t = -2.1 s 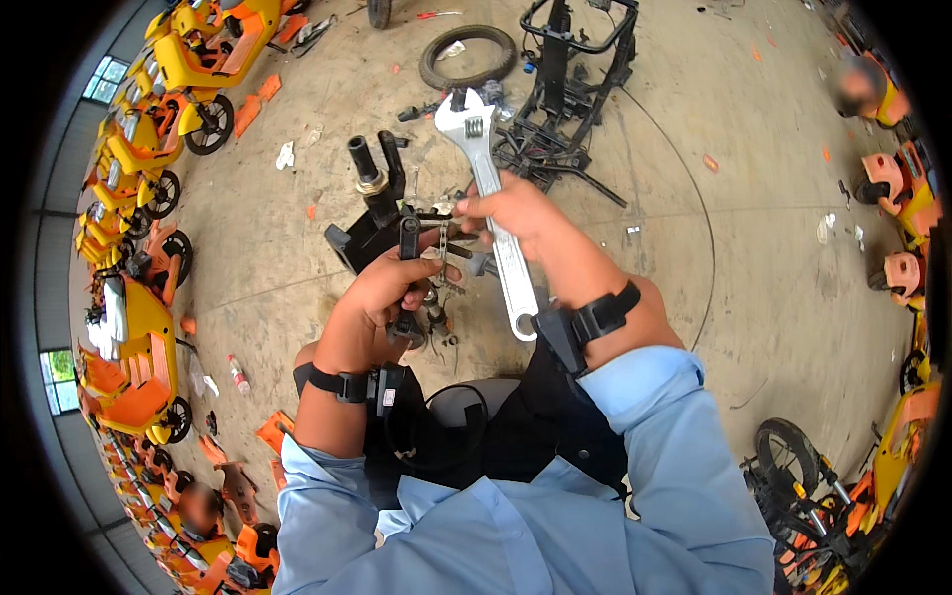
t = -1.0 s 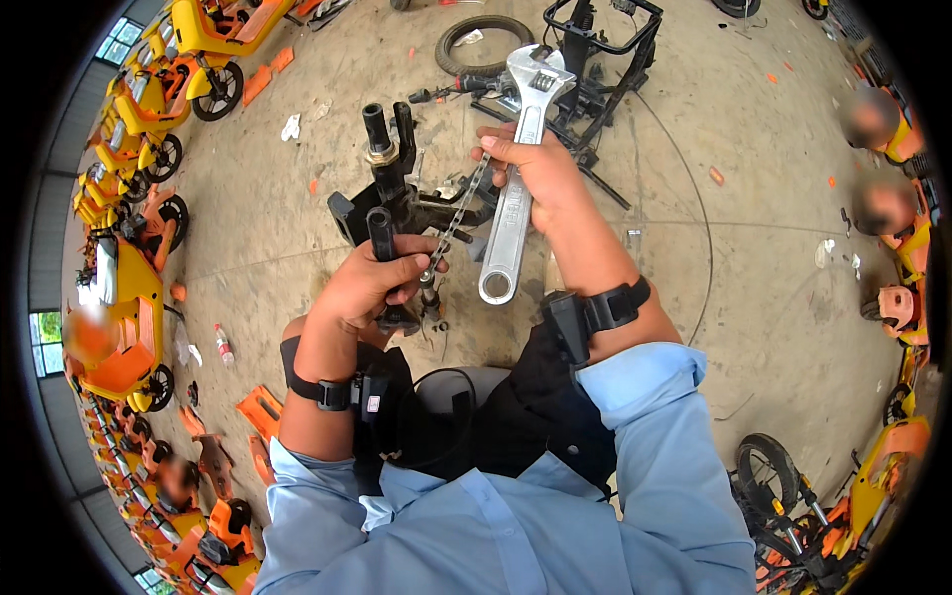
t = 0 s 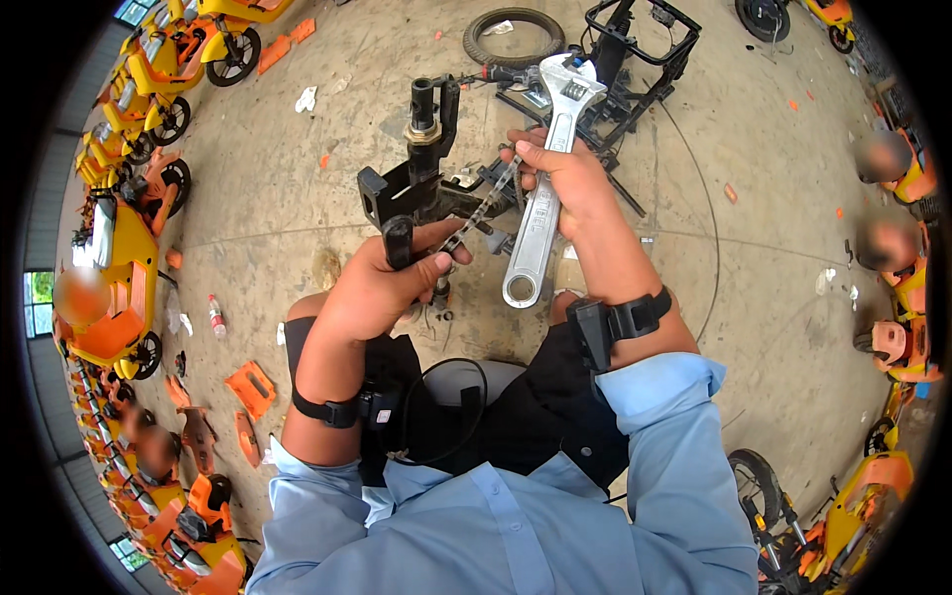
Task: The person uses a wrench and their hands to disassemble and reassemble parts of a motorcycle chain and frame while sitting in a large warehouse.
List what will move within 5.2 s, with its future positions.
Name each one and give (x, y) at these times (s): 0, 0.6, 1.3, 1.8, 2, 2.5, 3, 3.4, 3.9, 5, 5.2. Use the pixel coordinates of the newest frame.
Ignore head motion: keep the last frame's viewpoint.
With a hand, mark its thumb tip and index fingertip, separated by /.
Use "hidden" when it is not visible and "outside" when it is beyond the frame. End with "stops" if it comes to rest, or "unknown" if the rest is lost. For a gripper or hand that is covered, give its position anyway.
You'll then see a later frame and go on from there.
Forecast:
large silver adjustable wrench: (549, 180) (534, 193) (526, 198) (521, 183) (509, 186) (455, 211) (435, 220) (430, 222) (430, 220) (489, 140) (433, 160)
black adjustable wrench: (400, 260) (386, 253) (364, 248) (334, 207) (334, 210) (333, 223) (293, 226) (284, 175) (288, 182) (325, 221) (314, 215)
metal drive chain: (483, 204) (483, 210) (463, 206) (433, 177) (426, 183) (397, 188) (387, 191) (376, 188) (378, 189) (425, 183) (410, 179)
left hand: (450, 263)/(455, 227) (447, 255)/(451, 234) (409, 231)/(421, 224) (371, 189)/(373, 194) (372, 192)/(371, 197) (376, 203)/(369, 208) (281, 184)/(295, 182) (225, 134)/(253, 152) (245, 131)/(278, 161) (303, 167)/(338, 204) (284, 167)/(318, 202)
right hand: (522, 143)/(530, 135) (506, 161)/(520, 148) (497, 167)/(511, 157) (497, 154)/(512, 147) (485, 163)/(499, 154) (417, 171)/(459, 171) (391, 181)/(444, 175) (389, 176)/(435, 174) (390, 176)/(437, 174) (473, 172)/(480, 155) (443, 187)/(457, 181)

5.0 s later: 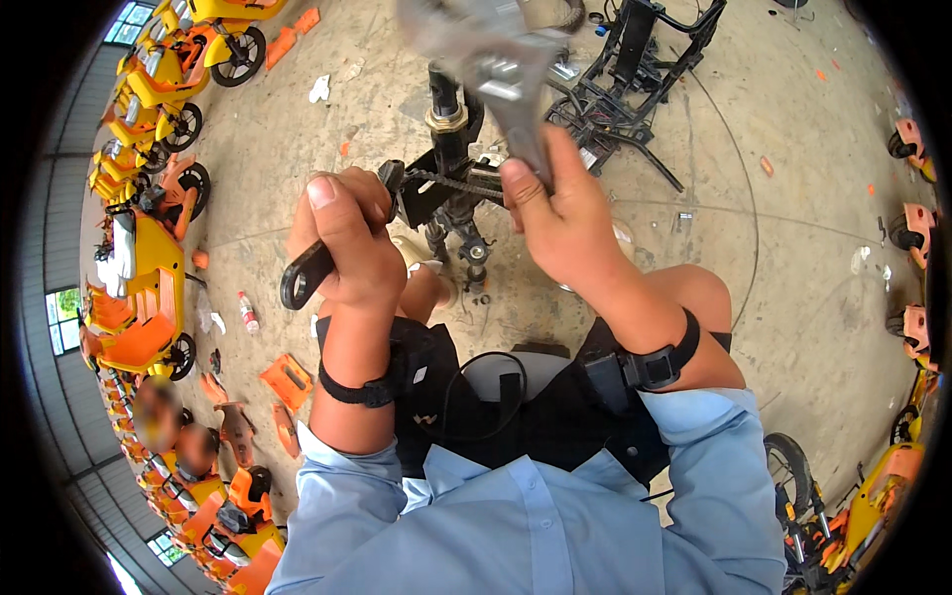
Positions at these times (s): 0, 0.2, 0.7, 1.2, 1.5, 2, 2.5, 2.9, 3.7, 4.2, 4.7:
large silver adjustable wrench: (521, 126) (459, 152) (438, 176) (575, 159) (615, 163) (638, 164) (639, 172) (633, 174) (573, 227) (563, 239) (556, 232)
black adjustable wrench: (342, 238) (329, 231) (373, 244) (366, 262) (480, 258) (507, 249) (516, 245) (520, 238) (518, 244) (515, 243) (492, 236)
metal drive chain: (452, 183) (435, 178) hidden hidden hidden (521, 230) (529, 229) (532, 227) (533, 225) (526, 226) (519, 217)
left hand: (309, 181)/(355, 215) (287, 183)/(333, 215) (345, 206)/(372, 232) (356, 226)/(375, 252) (501, 238)/(508, 244) (521, 233)/(516, 223) (526, 245)/(512, 244) (530, 235)/(517, 227) (536, 239)/(522, 235) (531, 233)/(520, 229) (526, 223)/(515, 213)
right hand: (506, 165)/(512, 143) (473, 182)/(488, 173) (454, 207)/(479, 203) (545, 116)/(547, 125) (602, 106)/(607, 108) (636, 108)/(641, 116) (630, 110)/(637, 118) (618, 111)/(620, 118) (541, 201)/(550, 207) (525, 214)/(535, 223) (526, 204)/(527, 208)

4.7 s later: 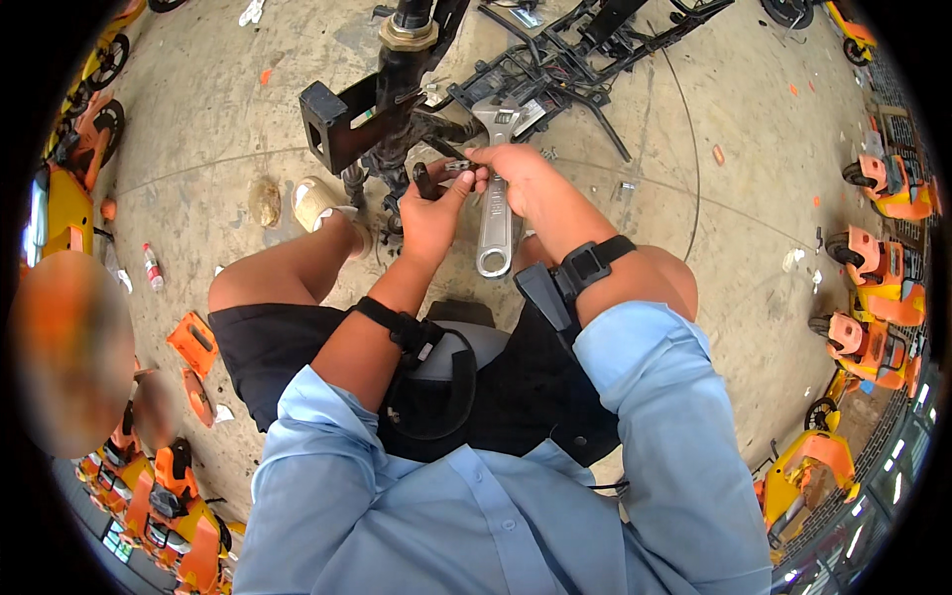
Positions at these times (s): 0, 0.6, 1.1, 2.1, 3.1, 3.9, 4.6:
black adjustable wrench: (425, 184) (442, 182) (430, 180) (438, 197) (442, 210) (416, 241) (434, 226)
left hand: (469, 174)/(455, 161) (479, 175)/(468, 164) (473, 181)/(463, 162) (471, 181)/(466, 177) (447, 184)/(460, 188) (427, 234)/(436, 229) (428, 249)/(426, 229)
right hand: (469, 151)/(470, 156) (489, 150)/(488, 156) (493, 139)/(496, 147) (490, 150)/(489, 157) (489, 152)/(496, 155) (486, 147)/(486, 151) (489, 149)/(487, 152)

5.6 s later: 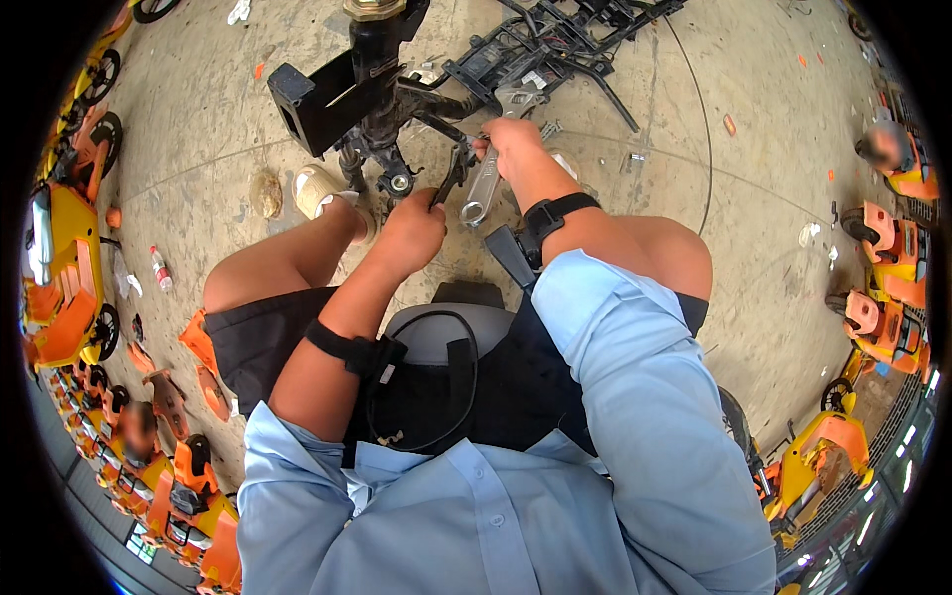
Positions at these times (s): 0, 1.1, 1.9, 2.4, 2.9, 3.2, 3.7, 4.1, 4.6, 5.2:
large silver adjustable wrench: (494, 153) (498, 155) (514, 159) (518, 119) (464, 166) (467, 152) (472, 152) (493, 161) (492, 155) (498, 141)
black adjustable wrench: (443, 190) (458, 188) (466, 182) (469, 175) (477, 171) (477, 173) (475, 178) (484, 181) stops
left hand: (441, 205)/(436, 202) (459, 199)/(468, 220) (463, 190)/(476, 216) (473, 191)/(476, 214) (484, 210)/(491, 217) (489, 216)/(487, 222) (491, 220)/(492, 227) (501, 221)/(499, 223) (510, 219)/(509, 218) (510, 219)/(506, 218)
right hand: (486, 126)/(486, 128) (491, 127)/(491, 132) (512, 122)/(515, 122) (529, 139)/(545, 153) (509, 173)/(527, 165) (517, 161)/(533, 155) (515, 161)/(528, 159) (522, 172)/(537, 164) (527, 164)/(541, 161) (526, 160)/(537, 157)

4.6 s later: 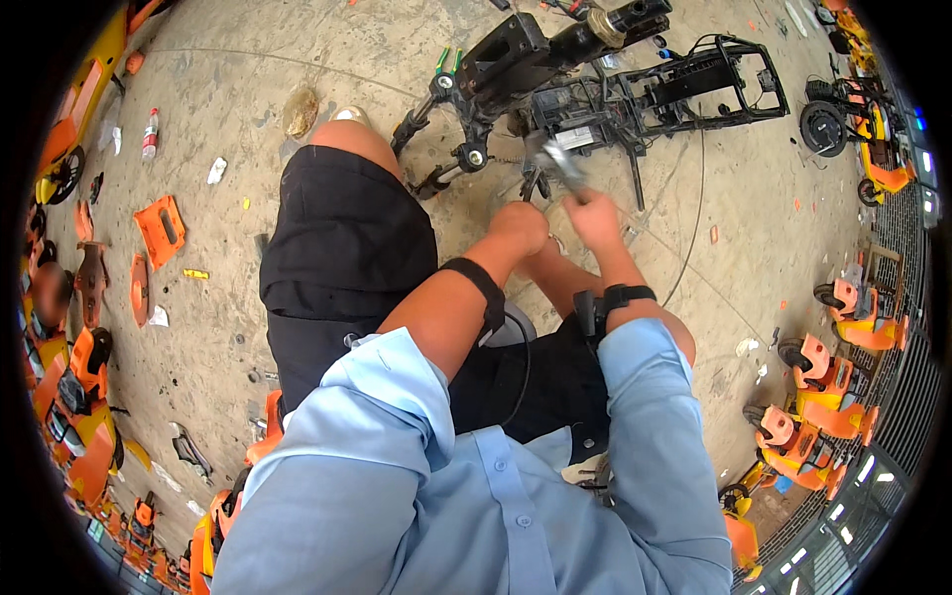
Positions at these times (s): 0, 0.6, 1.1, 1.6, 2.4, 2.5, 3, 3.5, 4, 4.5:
large silver adjustable wrench: (567, 173) (582, 166) (599, 168) (608, 190) (627, 244) stops
black adjustable wrench: (527, 193) (524, 196) (524, 197) (517, 194) (527, 218) (550, 190) (588, 85) (568, 70) (597, 127) (601, 125)
metal drive chain: hidden hidden hidden (542, 165) (629, 144) (673, 154) (642, 153) (628, 135) (618, 154) (636, 159)
left hand: (533, 234)/(527, 232) (533, 233)/(526, 232) (529, 214)/(519, 228) (520, 210)/(502, 229) (515, 232)/(490, 226) (547, 210)/(522, 207) (626, 168)/(613, 127) (598, 138)/(590, 99) (583, 143)/(586, 114) (582, 144)/(587, 123)
right hand: (569, 195)/(576, 198) (571, 191)/(576, 193) (605, 199)/(614, 203) (555, 185)/(554, 156) (630, 149)/(631, 136) (659, 160)/(660, 148) (637, 162)/(633, 152) (630, 149)/(630, 146) (633, 165)/(645, 150) (651, 166)/(655, 163)

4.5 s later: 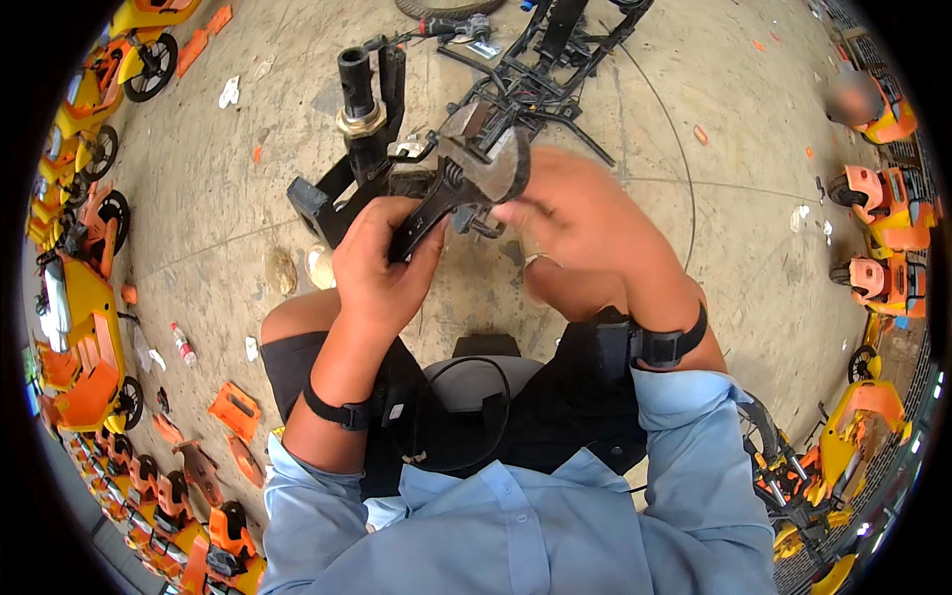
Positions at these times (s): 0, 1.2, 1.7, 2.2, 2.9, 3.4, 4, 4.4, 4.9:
black adjustable wrench: (434, 204) (471, 263) (495, 266) (518, 269) stops
metal drive chain: (479, 217) (740, 94) (782, 226) (787, 255) (723, 341) (686, 212) (439, 225) (503, 210) (526, 212)
left hand: (439, 227)/(422, 213) (485, 279)/(477, 278) (506, 225)/(536, 257) (495, 210)/(483, 198) (434, 210)/(407, 158) (408, 252)/(398, 224) (417, 248)/(424, 214) (475, 243)/(493, 216) (514, 240)/(515, 223)

